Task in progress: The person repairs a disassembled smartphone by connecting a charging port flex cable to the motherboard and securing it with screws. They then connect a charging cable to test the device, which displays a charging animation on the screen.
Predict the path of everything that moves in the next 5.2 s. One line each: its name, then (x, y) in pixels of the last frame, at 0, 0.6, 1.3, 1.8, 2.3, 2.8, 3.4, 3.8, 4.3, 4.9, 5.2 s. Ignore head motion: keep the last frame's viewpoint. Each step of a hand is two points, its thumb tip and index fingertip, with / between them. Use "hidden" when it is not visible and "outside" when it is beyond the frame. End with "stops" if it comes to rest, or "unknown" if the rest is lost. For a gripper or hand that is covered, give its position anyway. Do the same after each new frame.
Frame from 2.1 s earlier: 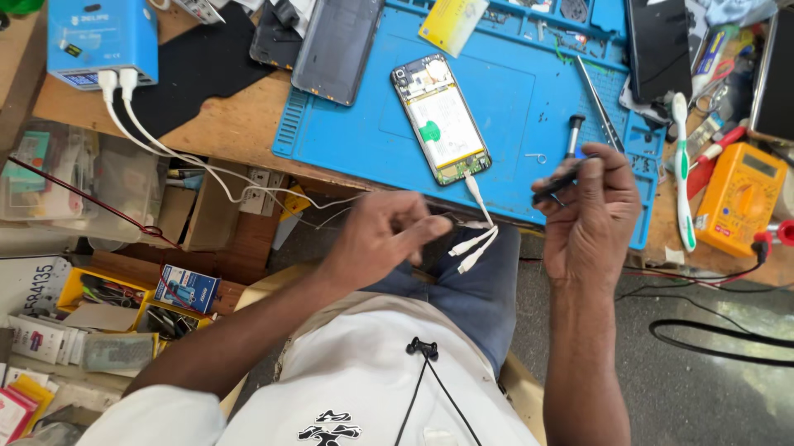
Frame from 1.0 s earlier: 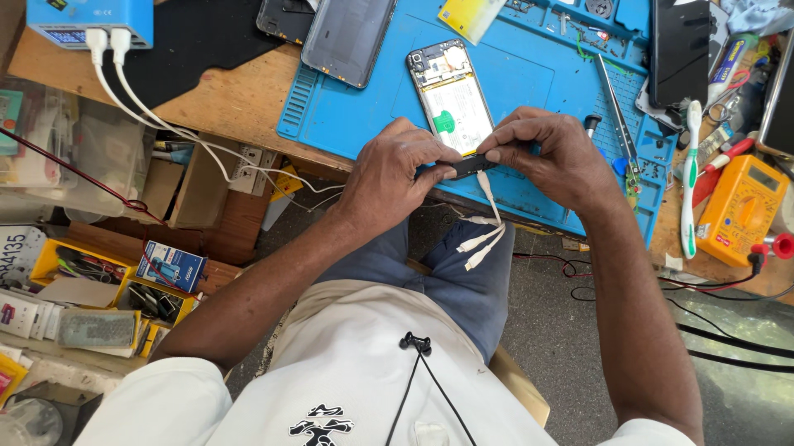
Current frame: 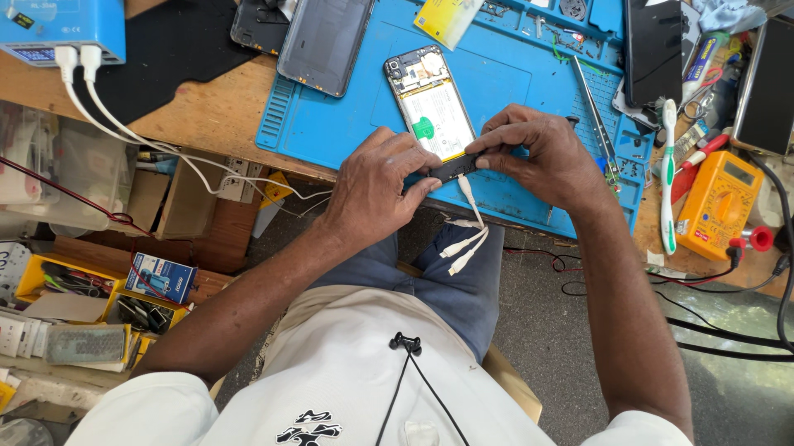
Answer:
opened smartphone with exposed battery: (431, 111) (431, 111) (431, 111) (457, 157) (474, 136) (492, 110) (508, 101) (517, 109) (505, 102) (501, 109) (512, 111)
small black plastic speaker cover: (453, 167) (456, 168) (462, 181) (462, 181) (481, 187) (487, 180) stops
left hand: (436, 187)/(433, 167) (443, 189)/(441, 169) (416, 199)/(474, 137) (429, 203)/(503, 170) (515, 237)/(582, 175) (483, 205)/(488, 188) (478, 192)/(497, 171) (485, 210)/(493, 180) (487, 201)/(494, 172) (498, 203)/(497, 181) (492, 206)/(494, 184)
right hand: (477, 168)/(468, 148) (482, 168)/(478, 150) (518, 179)/(518, 154) (536, 215)/(544, 183) (527, 206)/(515, 187) (527, 213)/(544, 174) (514, 220)/(521, 200) (518, 215)/(534, 182) (511, 205)/(522, 176) stops

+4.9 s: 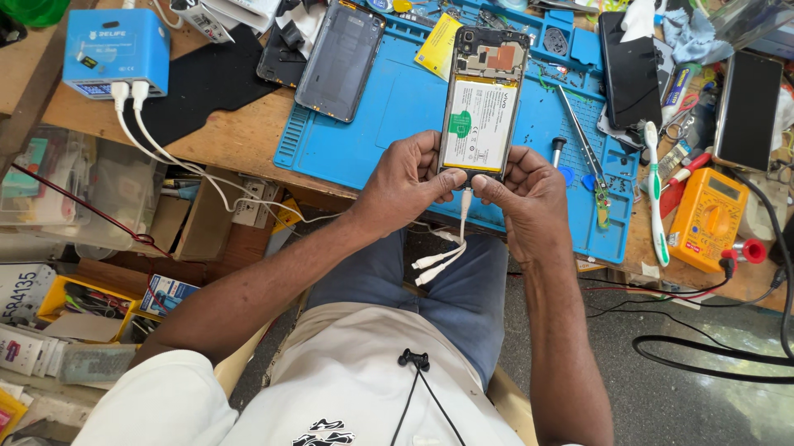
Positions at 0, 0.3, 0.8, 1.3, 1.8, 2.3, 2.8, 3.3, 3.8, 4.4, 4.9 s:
opened smartphone with exposed battery: (481, 109) (491, 110) (494, 119) (486, 122) (465, 129) (406, 138) (375, 178) (350, 205) (365, 301) stops
small black plastic speaker cover: (470, 178) (469, 180) (469, 186) (467, 188) (463, 192) (443, 185) (431, 198) (427, 208) (404, 242) (401, 240) (399, 238)
white multi-head charging cable: (460, 243) (460, 243) (460, 243) (460, 243) (460, 243) (470, 259) (454, 290) (252, 225) stops
left hand: (464, 175)/(465, 157) (459, 178)/(461, 159) (460, 188)/(461, 171) (458, 192)/(457, 178) (453, 190)/(460, 165) (444, 191)/(430, 110) (412, 216)/(377, 107) (371, 238)/(366, 168) (334, 253)/(391, 228) (350, 246)/(391, 226) (351, 245)/(389, 223)
right hand: (476, 180)/(488, 154) (480, 184)/(490, 157) (474, 187)/(491, 165) (468, 192)/(485, 167) (467, 201)/(479, 165) (460, 213)/(465, 201) (458, 252)/(463, 241) (417, 260)/(429, 224) (407, 271)/(404, 241) (386, 261)/(389, 242) (383, 257)/(386, 239)

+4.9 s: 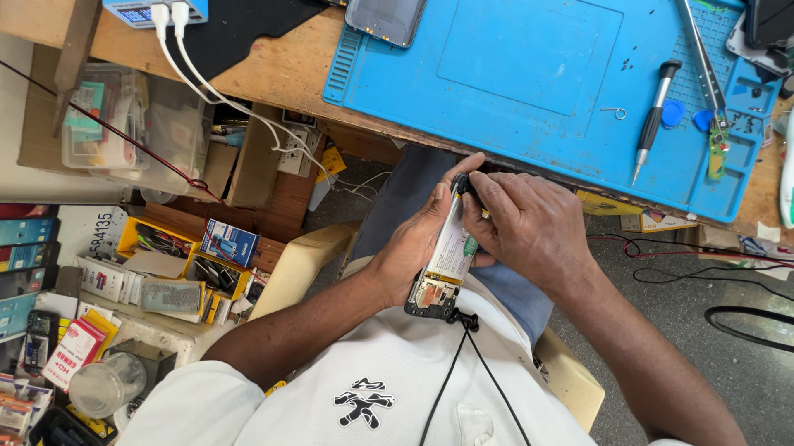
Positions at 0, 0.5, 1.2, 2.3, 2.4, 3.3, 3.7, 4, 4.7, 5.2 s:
opened smartphone with exposed battery: (445, 251) (449, 252) (451, 247) (460, 237) (465, 237) (459, 247) (453, 253) (454, 255) (465, 229) (480, 213)
small black plastic speaker cover: (464, 185) (464, 186) hidden (606, 152) (581, 195) (512, 197) (498, 199) (498, 202) (542, 208) (561, 194)
left hand: (435, 183)/(479, 159) (445, 187)/(479, 162) (450, 176)/(487, 154) (467, 189)/(492, 185) (472, 192)/(488, 192) (461, 202)/(456, 218) (445, 208)/(425, 220) (456, 209)/(438, 217) (473, 189)/(459, 197) (485, 193)/(488, 188)
right hand: (469, 200)/(476, 178) (476, 202)/(474, 175) (472, 206)/(470, 175) (590, 155)/(592, 133) (540, 177)/(549, 159) (478, 208)/(480, 191) (467, 210)/(473, 193) (470, 215)/(481, 195) (496, 209)/(501, 194) (513, 192)/(517, 183)

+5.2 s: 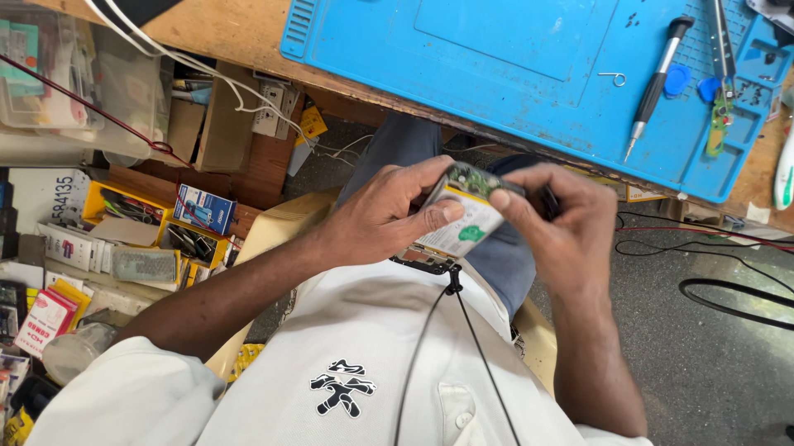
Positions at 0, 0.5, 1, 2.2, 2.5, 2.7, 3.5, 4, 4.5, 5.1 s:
opened smartphone with exposed battery: (454, 223) (401, 231) (444, 300) (436, 297) (438, 295) (441, 293) (439, 286) stops
small black plastic speaker cover: (547, 202) (545, 234) (485, 270) (452, 256) (454, 256) (459, 257) (453, 251) (459, 256) stops
left hand: (458, 204)/(463, 194) (407, 188)/(424, 174) (456, 273)/(468, 253) (440, 263)/(457, 256) (441, 256)/(457, 257) (442, 254)/(456, 256) (444, 256)/(457, 242) (442, 258)/(456, 244) (447, 266)/(460, 246) (448, 271)/(460, 249)
right hand: (492, 197)/(497, 186) (535, 237)/(527, 205) (482, 279)/(488, 268) (464, 273)/(465, 264) (463, 268)/(463, 261) (464, 268)/(466, 261) (460, 262)/(467, 256) (464, 270)/(478, 253) (464, 269)/(477, 254) (466, 271)/(480, 260)

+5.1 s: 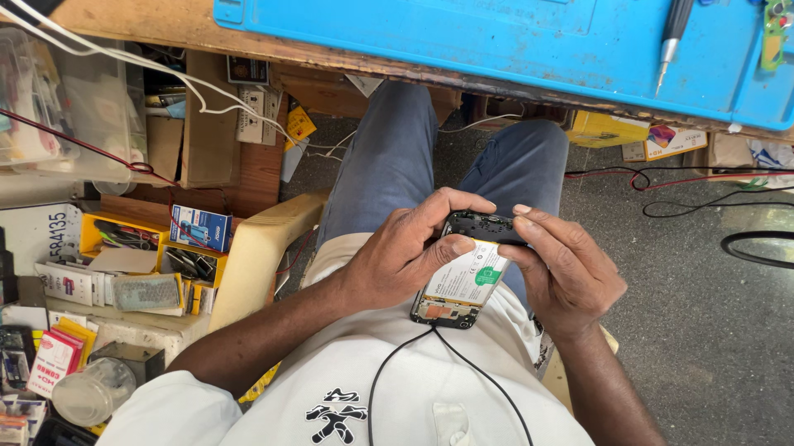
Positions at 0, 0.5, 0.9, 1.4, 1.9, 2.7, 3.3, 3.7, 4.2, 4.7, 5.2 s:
opened smartphone with exposed battery: (464, 270) (464, 272) (462, 272) (465, 272) (492, 278) (441, 300) (439, 309) (439, 309) (444, 298) (448, 286) (446, 283)
small black plastic speaker cover: (485, 227) (484, 227) (487, 227) (483, 226) (512, 241) (462, 243) (461, 253) (462, 252) (465, 243) (470, 233) (466, 228)
left hand: (474, 244)/(487, 210) (473, 242)/(488, 211) (462, 223)/(484, 215) (467, 223)/(478, 213) (493, 250)/(489, 235) (453, 250)/(453, 245) (458, 269)/(449, 259) (458, 264)/(450, 264) (459, 256)/(455, 253) (461, 245)/(461, 239) (459, 250)/(468, 222)
right hand: (499, 245)/(519, 225) (499, 246)/(515, 223) (496, 243)/(509, 222) (507, 233)/(512, 210) (534, 251)/(545, 231) (474, 252)/(470, 236) (474, 265)/(468, 250) (470, 264)/(463, 250) (478, 261)/(472, 234) (486, 251)/(478, 223) (484, 249)/(484, 219)

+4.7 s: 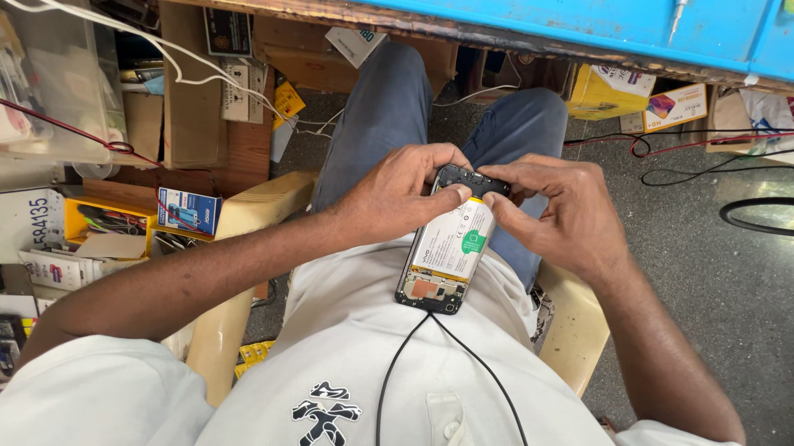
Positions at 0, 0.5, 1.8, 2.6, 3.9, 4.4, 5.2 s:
small black plastic speaker cover: (475, 183) (471, 177) (459, 174) (468, 169) (472, 176) (477, 182) (477, 185)
left hand: (465, 196)/(465, 191) (464, 200)/(473, 170) (461, 207)/(467, 179) (452, 195)/(469, 180) (453, 171)/(474, 180) (454, 176)/(472, 183) (454, 178)/(472, 184)
right hand: (492, 202)/(483, 174) (490, 199)/(490, 167) (459, 190)/(470, 163) (473, 184)/(473, 158) (502, 194)/(488, 174) (492, 208)/(489, 174) (497, 197)/(492, 181)

